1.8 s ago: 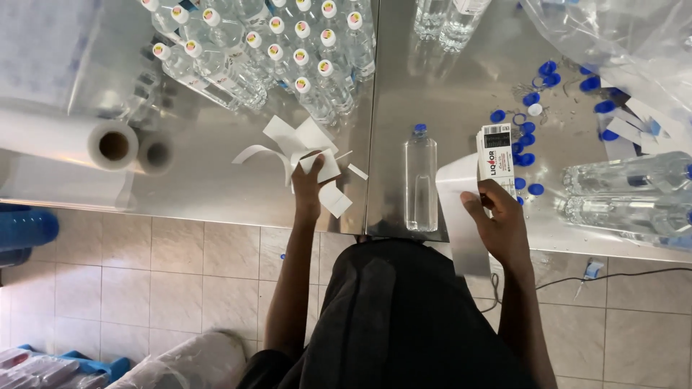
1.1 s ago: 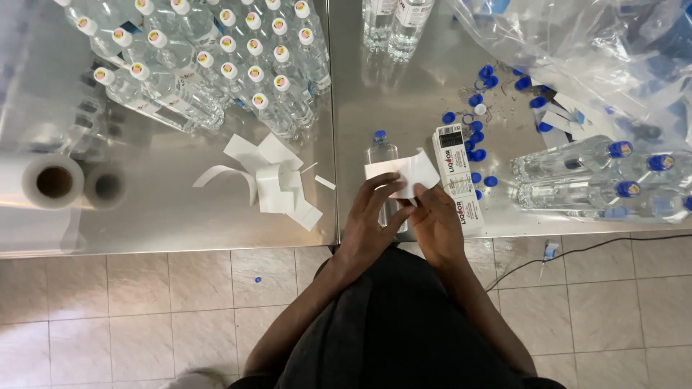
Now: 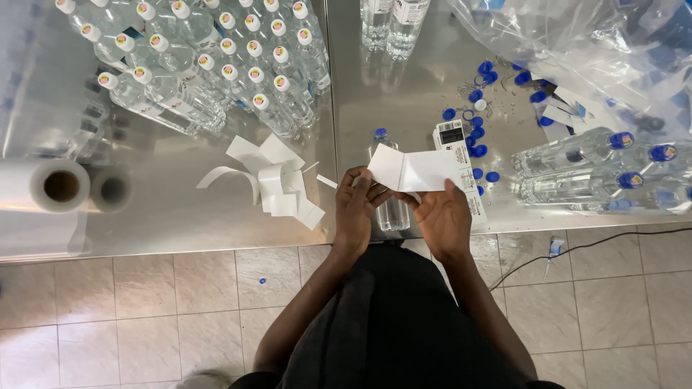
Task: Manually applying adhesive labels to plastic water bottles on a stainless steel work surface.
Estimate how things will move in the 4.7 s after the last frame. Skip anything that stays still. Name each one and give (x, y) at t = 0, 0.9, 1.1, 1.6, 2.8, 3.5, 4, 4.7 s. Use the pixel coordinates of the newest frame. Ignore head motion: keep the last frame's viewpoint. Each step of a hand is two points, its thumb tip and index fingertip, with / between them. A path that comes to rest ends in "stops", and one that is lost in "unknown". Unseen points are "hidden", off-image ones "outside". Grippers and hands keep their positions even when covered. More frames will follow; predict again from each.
printed LIQUOR adhesive label: (426, 171) (446, 189) (439, 186) (431, 186) (447, 179) (376, 170) (398, 180) (394, 158)
long white backing paper strip: (386, 165) (404, 174) (382, 162) (379, 172) (243, 161) stops
left hand: (364, 172)/(372, 172) (404, 190)/(404, 163) (381, 178)/(398, 176) (395, 187)/(397, 182) (378, 204)/(377, 175) (355, 176)/(359, 193) (381, 171)/(380, 200) (377, 159)/(363, 161)
right hand: (447, 175)/(434, 200) (431, 176)/(422, 173) (440, 173)/(424, 191) (465, 181)/(432, 170) (418, 193)/(428, 171) (404, 226)/(402, 236) (419, 175)/(417, 184) (412, 149)/(414, 162)

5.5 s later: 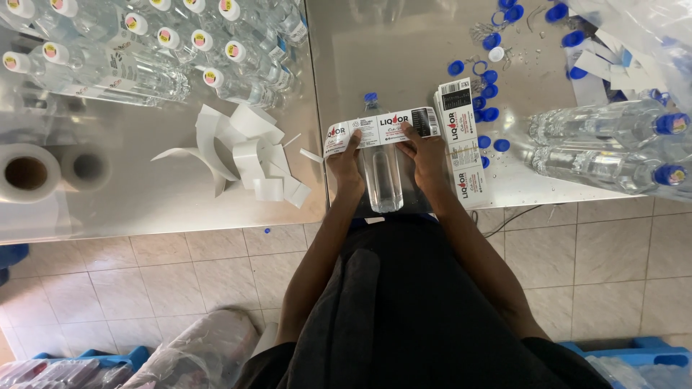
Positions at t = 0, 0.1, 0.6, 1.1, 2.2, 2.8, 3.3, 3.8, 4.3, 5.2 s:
clear water bottle with blue cap: (379, 157) (379, 157) (379, 158) (356, 159) (338, 220) (399, 225) (354, 320) (353, 369) (370, 312) (352, 7)
printed LIQUOR adhesive label: (381, 130) (381, 129) (376, 131) (343, 146) (334, 250) (396, 235) (379, 342) (366, 367) (378, 314) outside
left hand: (363, 129)/(348, 130) (363, 129)/(348, 130) (361, 129)/(356, 137) (309, 129)/(328, 120) (330, 199)/(338, 186) (398, 292)/(360, 217) outside/(370, 346) outside (388, 321)/(418, 267) (380, 15)/outside
right hand: (401, 121)/(404, 129) (401, 121)/(405, 128) (393, 123)/(396, 137) (380, 139)/(417, 104) (335, 263)/(373, 180) (367, 231)/(387, 186) (362, 277)/(376, 232) (362, 318)/(347, 267) (401, 278)/(379, 240) (485, 188)/(501, 168)

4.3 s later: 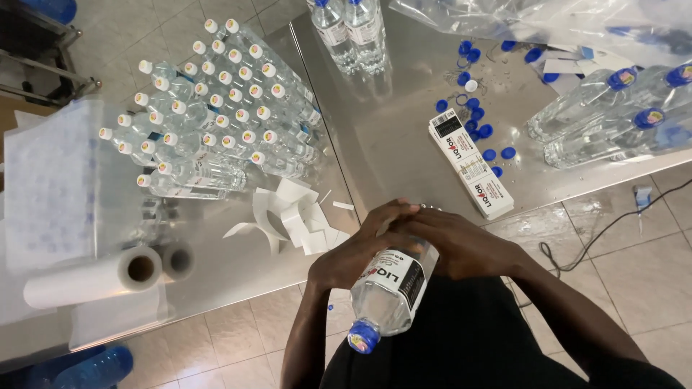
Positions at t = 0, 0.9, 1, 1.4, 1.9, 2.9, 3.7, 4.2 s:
clear water bottle with blue cap: (393, 285) (350, 87) (347, 71) (338, 68) stops
clear water bottle with blue cap: (578, 105) (578, 105) (578, 105) (573, 102) (530, 102) (392, 200) stops
printed LIQUOR adhesive label: (394, 277) (345, 82) (342, 66) (335, 63) stops
left hand: (404, 282)/(421, 234) (371, 87)/(333, 74) (368, 73)/(329, 59) (366, 100)/(321, 85) (366, 226)/(350, 205) (388, 210)/(378, 196) (375, 171)/(400, 162) (486, 224)/(492, 212)
right hand: (426, 267)/(392, 231) (497, 186)/(504, 164) (538, 157)/(555, 132) (549, 117)/(603, 81) (514, 106)/(566, 66) (373, 174)/(377, 152) (395, 201)/(389, 172) (440, 132)/(436, 113)

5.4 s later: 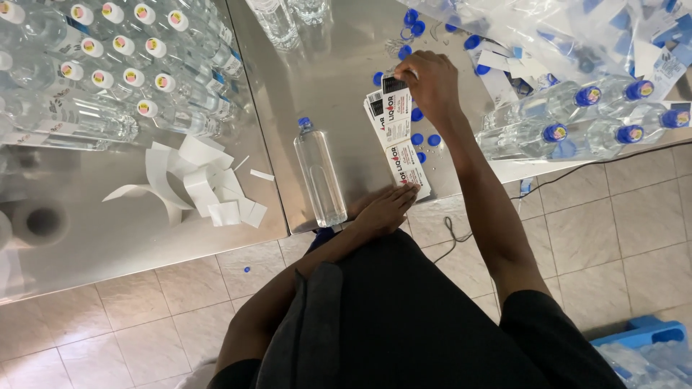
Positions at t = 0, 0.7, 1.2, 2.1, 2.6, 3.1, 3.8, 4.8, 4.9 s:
printed LIQUOR adhesive label: (399, 130) (391, 116) (420, 59) (328, 170) (329, 196) (313, 213) (326, 199) (320, 179) (326, 181)
small white backing paper piece: hidden hidden hidden hidden hidden (292, 193) (235, 175) (223, 182) (223, 182)
left hand: (404, 216)/(418, 193) (409, 194)/(416, 174) (412, 171)/(415, 147) (316, 158)/(316, 132) (316, 208)/(324, 180) (296, 200)/(296, 170) (202, 169)/(218, 157) (296, 209)/(286, 187) (293, 208)/(289, 191)
right hand: (399, 71)/(398, 74) (387, 68)/(384, 51) (457, 18)/(453, 14) (338, 176)/(346, 170) (328, 202)/(325, 194) (320, 218)/(304, 189) (336, 206)/(329, 189) (310, 191)/(305, 184) (313, 194)/(307, 186)

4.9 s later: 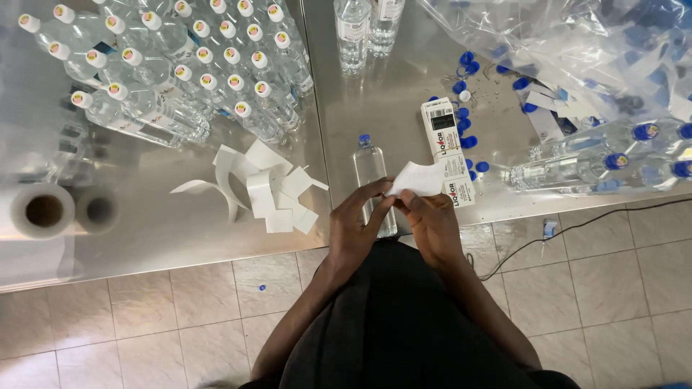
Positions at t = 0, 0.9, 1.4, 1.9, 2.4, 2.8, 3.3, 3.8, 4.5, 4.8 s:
printed LIQUOR adhesive label: (419, 179) (418, 180) (420, 161) (424, 166) (420, 179) (421, 177) (424, 177) (403, 159) (371, 180) (374, 179)
long white backing paper strip: hidden (388, 185) (385, 168) (376, 156) (356, 174) (371, 174) (345, 172) (222, 167) stops
left hand: (394, 199)/(390, 183) (371, 189)/(379, 183) (373, 181)/(374, 176) (415, 201)/(388, 157) (345, 170)/(370, 169) (380, 190)/(379, 172) (343, 180)/(355, 170) (348, 199)/(348, 179) (342, 169)/(355, 202) (357, 176)/(344, 175)
right hand: (405, 190)/(398, 184) (408, 194)/(411, 179) (392, 193)/(409, 167) (428, 169)/(424, 158) (446, 174)/(439, 164) (446, 175)/(439, 164) (453, 163)/(450, 150) (398, 189)/(395, 174) (399, 175)/(399, 189) (394, 179)/(399, 191)

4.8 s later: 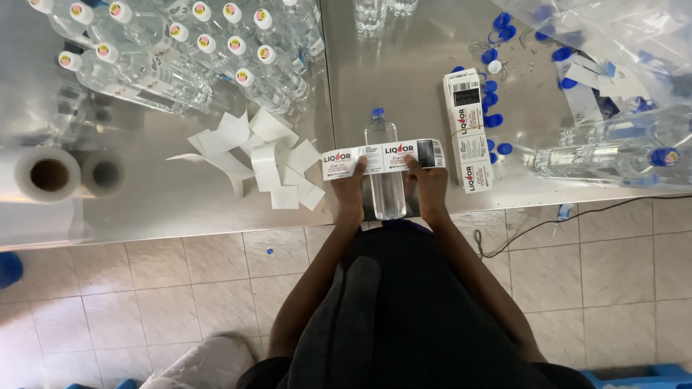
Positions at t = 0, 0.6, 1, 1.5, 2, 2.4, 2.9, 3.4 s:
clear water bottle with blue cap: (385, 168) (385, 168) (385, 168) (385, 168) (382, 160) (359, 166) (348, 186) (401, 171)
printed LIQUOR adhesive label: (384, 158) (389, 140) (388, 139) (385, 140) (374, 142) (352, 151) (344, 186) (393, 168)
left hand: (366, 155)/(352, 152) (372, 142)/(357, 140) (371, 139)/(357, 139) (372, 139)/(355, 140) (359, 138)/(355, 134) (335, 127)/(353, 122) (356, 148)/(352, 154) (370, 195)/(361, 158)
right hand: (406, 159)/(409, 173) (406, 138)/(410, 148) (406, 136)/(410, 146) (401, 136)/(407, 147) (398, 135)/(398, 147) (388, 170)/(389, 141) (349, 233)/(384, 157) (372, 201)/(415, 163)

